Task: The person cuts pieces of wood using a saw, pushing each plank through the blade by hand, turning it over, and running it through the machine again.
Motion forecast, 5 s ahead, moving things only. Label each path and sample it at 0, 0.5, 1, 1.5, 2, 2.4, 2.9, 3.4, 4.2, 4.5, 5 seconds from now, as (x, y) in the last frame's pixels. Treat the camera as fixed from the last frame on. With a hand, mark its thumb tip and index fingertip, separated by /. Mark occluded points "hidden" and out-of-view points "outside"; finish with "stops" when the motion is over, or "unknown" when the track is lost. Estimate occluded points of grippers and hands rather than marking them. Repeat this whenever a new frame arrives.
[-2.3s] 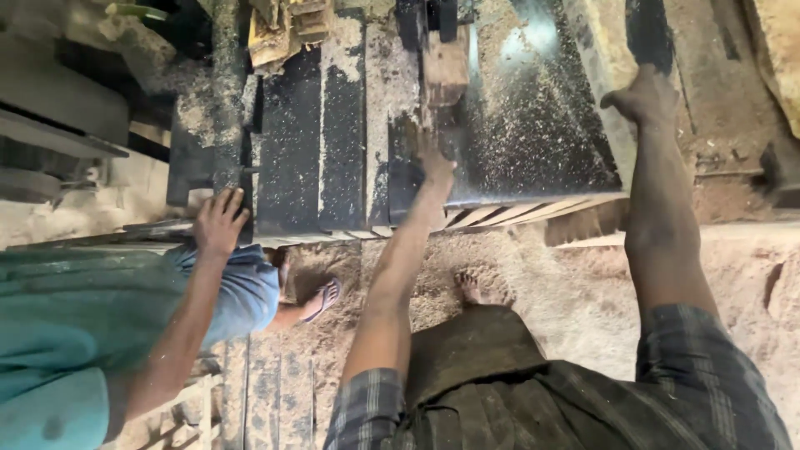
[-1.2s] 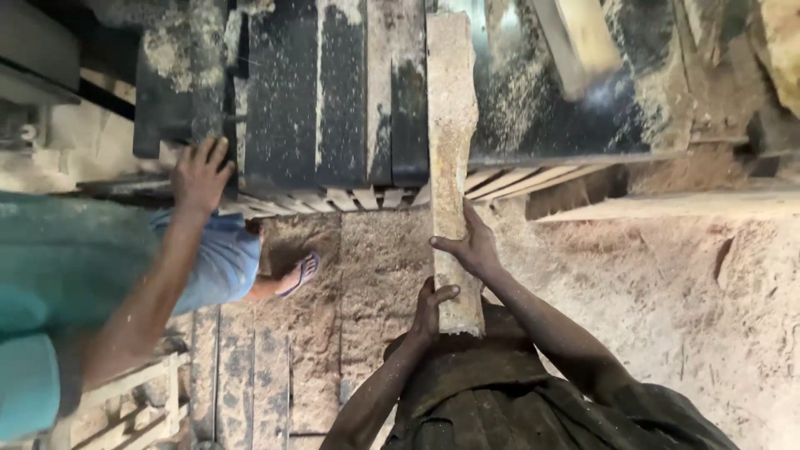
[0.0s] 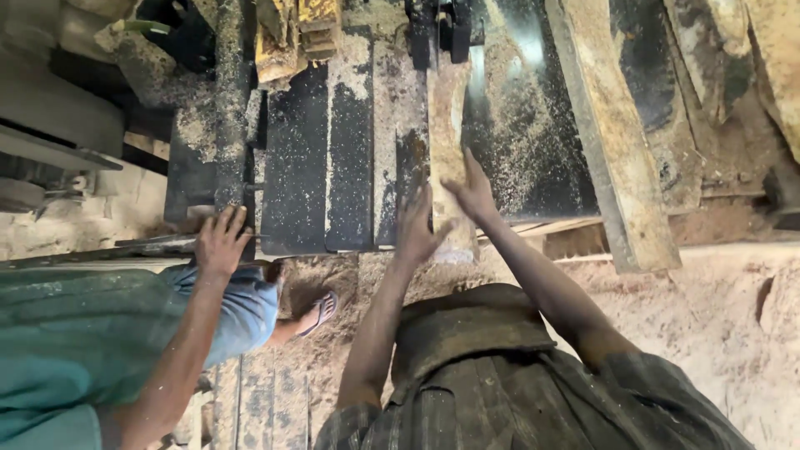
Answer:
pale rough-edged plank: (612, 131) (612, 131) (612, 131) (564, 218) (465, 279) (450, 245) (442, 175) (435, 129) (450, 130) (465, 114) (472, 104)
pale wavy-edged plank: (450, 150) (447, 152) (449, 103) (500, 104) (556, 105) (605, 106) (605, 106) (605, 106) (605, 106) (605, 106) (596, 90)
left hand: (455, 224)/(425, 186) (448, 246)/(428, 213) (437, 153)/(425, 129) (508, 284)/(494, 257) (485, 384)/(478, 354) (474, 356)/(468, 329) (466, 299)/(434, 257) (448, 221)/(424, 193) (449, 270)/(429, 235) (450, 230)/(431, 197) (442, 178)/(429, 159)
right hand: (445, 182)/(470, 148) (448, 212)/(474, 185) (470, 142)/(496, 104) (534, 202)/(593, 168) (463, 320)/(497, 260) (453, 288)/(484, 233) (449, 246)/(488, 201) (442, 210)/(477, 168) (444, 252)/(476, 209) (445, 213)/(479, 172) (557, 136)/(609, 93)

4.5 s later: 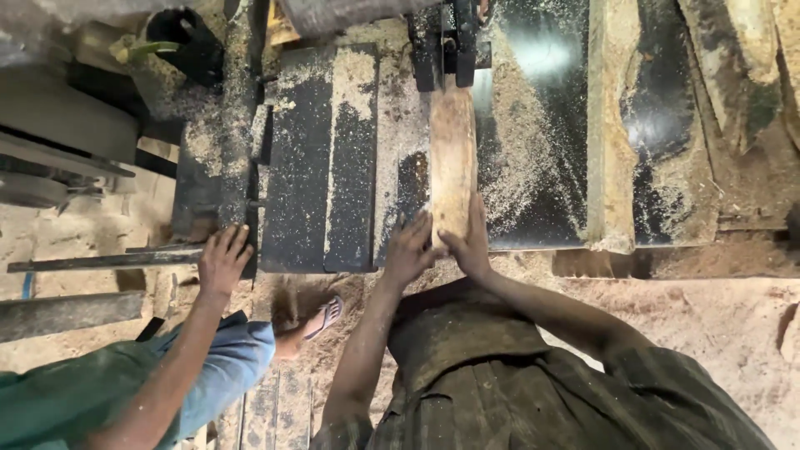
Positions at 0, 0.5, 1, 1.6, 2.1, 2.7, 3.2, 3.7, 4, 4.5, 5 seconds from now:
pale rough-edged plank: (452, 156) (459, 128) (501, 130) (575, 133) (575, 133) (575, 133) (575, 133) (635, 168) (585, 284) (472, 326) (446, 241)
pale wavy-edged plank: (612, 125) (598, 109) (517, 206) (461, 224) (460, 194) (447, 135) (441, 144) (447, 138) (446, 121) hidden hidden
left hand: (447, 249)/(430, 215) (441, 196)/(428, 176) (505, 364)/(489, 318) (484, 373)/(478, 342) (491, 332)/(445, 269) (471, 231)/(431, 165) (473, 231)/(417, 178) (472, 187)/(421, 142) (525, 300)/(502, 266) (491, 419)/(483, 380) (488, 387)/(464, 337)
right hand: (443, 232)/(478, 191) (557, 156)/(610, 114) (482, 321)/(526, 277) (449, 340)/(477, 276) (449, 273)/(479, 236) (436, 166)/(468, 133) (496, 211)/(514, 170) (596, 185)/(637, 143) (523, 260)/(578, 216) (458, 372)/(502, 303) (447, 330)/(489, 266)

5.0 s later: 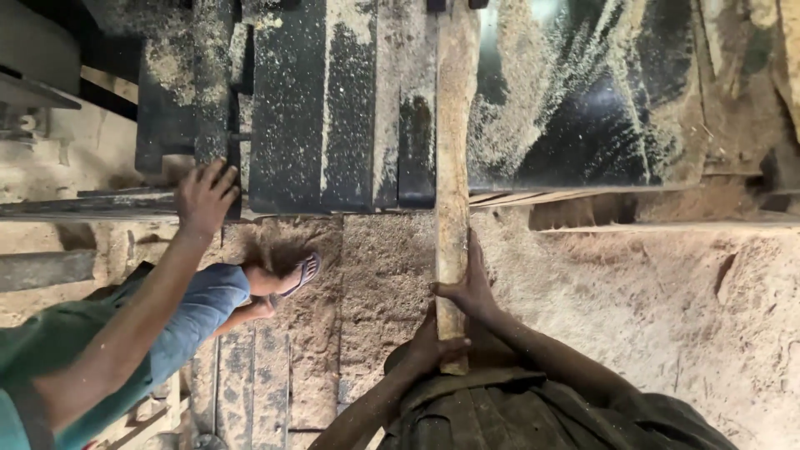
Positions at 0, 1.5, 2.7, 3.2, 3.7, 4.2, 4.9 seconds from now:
pale rough-edged plank: (454, 185) (482, 91) hidden hidden hidden hidden hidden
tapered orange-white wood slab: (742, 14) (742, 14) outside (616, 73) (480, 223) (463, 193) (459, 156)
left hand: (470, 342)/(447, 297) (439, 238)/(417, 191) (440, 172)/(408, 131) (452, 179)/(430, 148) (476, 346)/(469, 323) (474, 339)/(444, 286) (474, 305)/(425, 249)
right hand: (432, 289)/(474, 227) (427, 215)/(457, 180) (695, 64)/(773, 33) (544, 153)/(590, 142) (465, 338)/(509, 283) (440, 305)/(491, 249) (431, 269)/(485, 216)

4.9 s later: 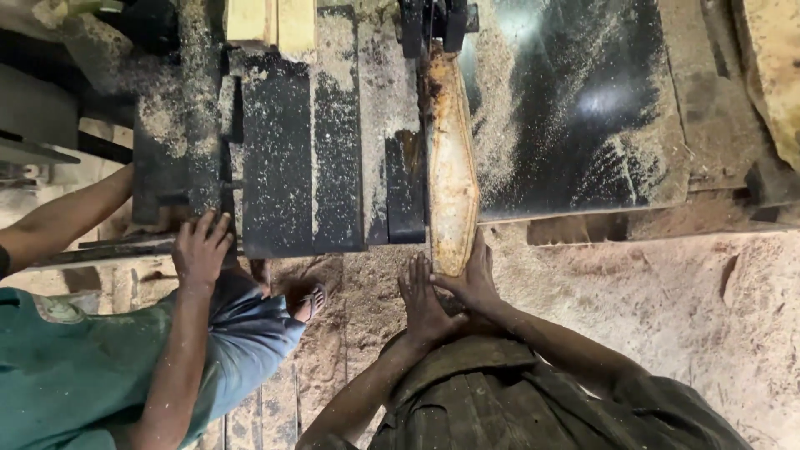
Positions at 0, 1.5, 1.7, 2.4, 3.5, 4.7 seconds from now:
tapered orange-white wood slab: (451, 169) (446, 91) (464, 94) (463, 45) hidden (614, 111)
broad yellow bark-edged slab: (772, 75) (772, 75) (772, 75) outside (513, 316) (435, 237)
left hand: (475, 313)/(424, 260) (436, 203)/(425, 179) (441, 194)/(437, 172) (435, 169)/(396, 138) (487, 424)/(500, 400) (446, 398)/(432, 347)
right hand: (431, 280)/(482, 225) (436, 186)/(462, 159) (446, 180)/(468, 156) (739, 144)/outside (515, 354)/(512, 314) (421, 308)/(457, 251)

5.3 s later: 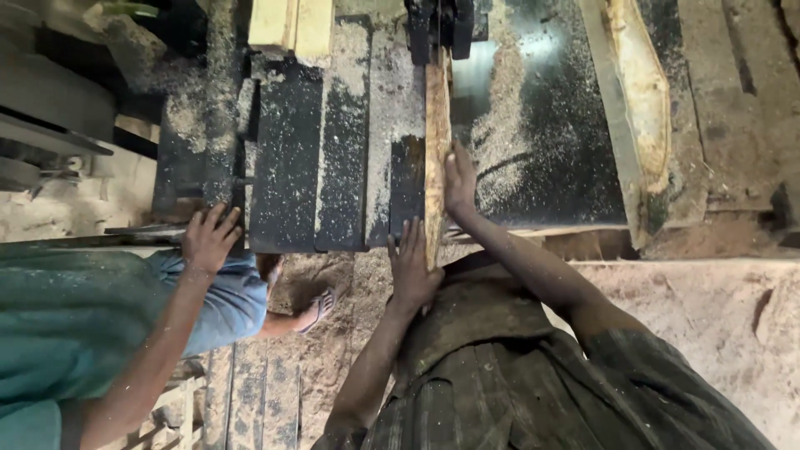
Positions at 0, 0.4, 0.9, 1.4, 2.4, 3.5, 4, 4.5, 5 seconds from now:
tapered orange-white wood slab: (635, 106) (635, 106) (602, 96) (495, 221) (456, 133) (409, 118) (425, 106) (426, 66) (426, 66)
broad yellow bark-edged slab: (436, 156) (438, 116) (433, 98) hidden hidden outside stops
thin dark bark-covered strip: hidden hidden hidden hidden hidden outside outside (549, 172) (524, 144)
left hand: (437, 268)/(418, 221) (438, 201)/(418, 156) (452, 173)/(426, 145) (501, 367)/(482, 326) (481, 283)/(429, 239) (409, 239)/(357, 212) (223, 208)/(230, 196) (493, 292)/(478, 268) (570, 305)/(549, 263)
right hand: (450, 157)/(457, 141) (462, 95)/(486, 87) (587, 155)/(630, 121) (474, 332)/(522, 281) (437, 228)/(478, 178) (630, 120)/(703, 79) (794, 131)/outside (533, 319)/(552, 283) (549, 279)/(546, 252)

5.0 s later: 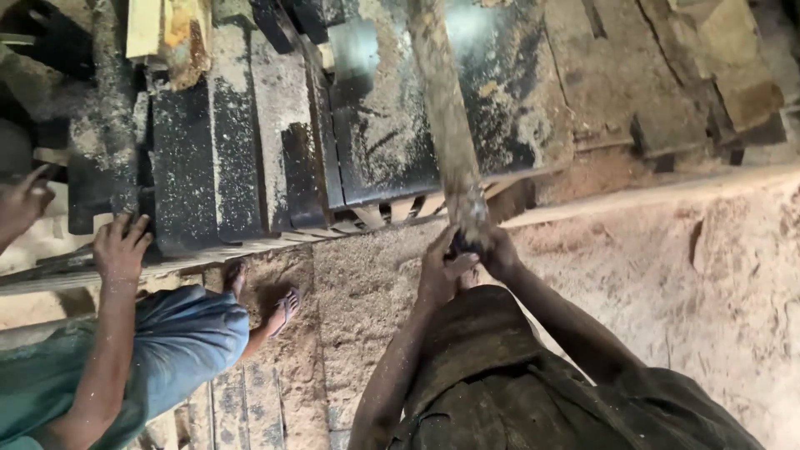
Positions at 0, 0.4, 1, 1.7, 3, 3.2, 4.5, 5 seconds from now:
tapered orange-white wood slab: (306, 61) (306, 61) (306, 61) (387, 93) (319, 140) (317, 126) (305, 108) (287, 80)
thin dark bark-covered strip: (446, 122) (411, 41) (411, 41) hidden hidden hidden hidden hidden
rough yellowish wood offcut: hidden hidden outside (546, 112) (486, 75) (486, 75) (486, 75) (436, 163)
left hand: (475, 257)/(458, 224) (472, 150)/(429, 109) (436, 169)/(400, 152) (410, 184)/(395, 179) (353, 241)/(323, 225) (350, 218)/(317, 199) (332, 161)/(287, 140) (430, 263)/(411, 238)
right hand: (470, 240)/(467, 217) (483, 53)/(500, 43) (623, 35)/(671, 11) (485, 206)/(526, 170) (328, 186)/(357, 147) (319, 158)/(345, 123) (383, 125)/(398, 91) (450, 186)/(491, 156)

